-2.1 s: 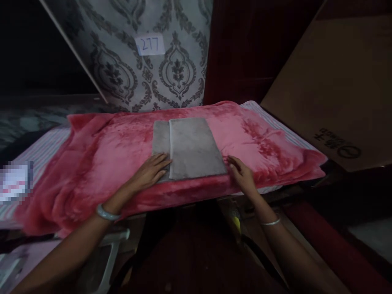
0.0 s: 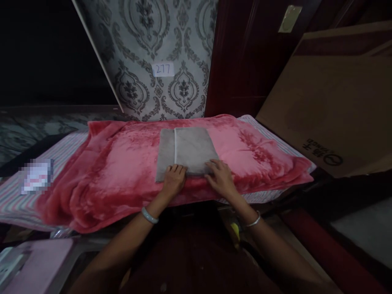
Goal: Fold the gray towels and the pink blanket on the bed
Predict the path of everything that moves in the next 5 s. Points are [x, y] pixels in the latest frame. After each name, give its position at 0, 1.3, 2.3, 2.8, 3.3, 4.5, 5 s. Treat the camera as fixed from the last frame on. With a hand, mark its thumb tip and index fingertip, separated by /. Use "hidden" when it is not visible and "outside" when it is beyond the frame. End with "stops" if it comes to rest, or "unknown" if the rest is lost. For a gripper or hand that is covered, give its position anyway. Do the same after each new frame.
folded gray towel: [187, 152] [177, 154] [277, 141] [183, 157] [184, 157] [183, 161] [180, 162]
left hand: [184, 175]/[188, 169] [159, 170]/[159, 162] [183, 180]/[182, 172] [156, 153]/[157, 154] [159, 153]/[153, 149] [156, 156]/[151, 152] [156, 158]/[151, 153]
right hand: [207, 174]/[205, 164] [202, 159]/[188, 154] unknown

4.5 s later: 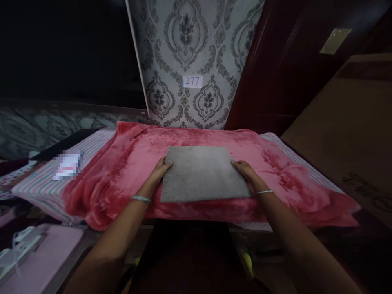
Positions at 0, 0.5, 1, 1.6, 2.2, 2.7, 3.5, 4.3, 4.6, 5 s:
right hand: [230, 163]/[232, 168] [227, 162]/[231, 159] [209, 166]/[211, 158] [210, 166]/[211, 158] [210, 164]/[211, 157] [215, 157]/[215, 152] [226, 158]/[226, 159] [210, 166]/[207, 158] [206, 163]/[204, 156] [194, 156]/[192, 150]

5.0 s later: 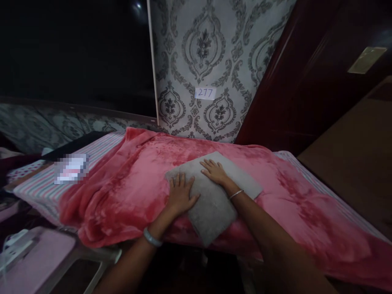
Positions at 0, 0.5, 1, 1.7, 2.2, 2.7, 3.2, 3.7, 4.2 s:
left hand: [198, 194]/[193, 178] [195, 195]/[192, 179] [185, 184]/[180, 170] [186, 191]/[180, 176] [188, 187]/[181, 174] [201, 205]/[197, 186] [205, 205]/[199, 186] [214, 223]/[209, 197] [180, 203]/[178, 197]
right hand: [201, 169]/[200, 162] [212, 160]/[212, 155] [193, 168]/[189, 160] [213, 157]/[213, 152] [202, 181]/[198, 171] [229, 174]/[227, 166] [234, 174]/[233, 166] [244, 184]/[243, 175] [251, 185]/[250, 176]

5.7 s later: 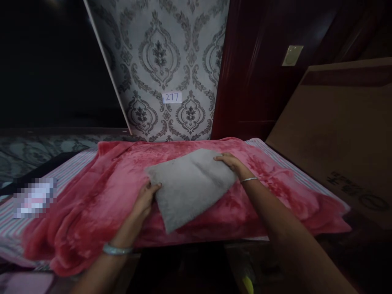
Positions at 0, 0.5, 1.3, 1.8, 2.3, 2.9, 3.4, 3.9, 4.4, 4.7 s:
folded gray towel: [192, 185] [190, 195] [182, 202] [181, 200] [183, 204] [180, 198] [196, 180] outside hidden hidden
right hand: [214, 160]/[214, 162] [228, 201]/[225, 200] [197, 221]/[199, 215] [197, 215]/[197, 214] [197, 231]/[197, 227] [199, 222]/[191, 215] [205, 232]/[207, 205] outside unknown

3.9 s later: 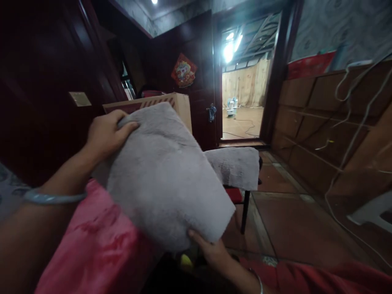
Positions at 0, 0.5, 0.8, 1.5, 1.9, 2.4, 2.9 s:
folded gray towel: [164, 176] [227, 151] [227, 168] [228, 168] [228, 167] [225, 163] [224, 164]
left hand: [136, 122]/[130, 121] [219, 103]/[214, 99] [222, 140]/[218, 139] [193, 159]/[188, 164] [193, 158]/[189, 161] [193, 151]/[191, 155] [207, 156]/[201, 143]
right hand: [190, 232]/[188, 214] [229, 186]/[229, 182] [233, 180]/[231, 176] [268, 179]/[262, 178] [259, 161]/[258, 163] [250, 147]/[251, 150] [236, 147]/[239, 135]

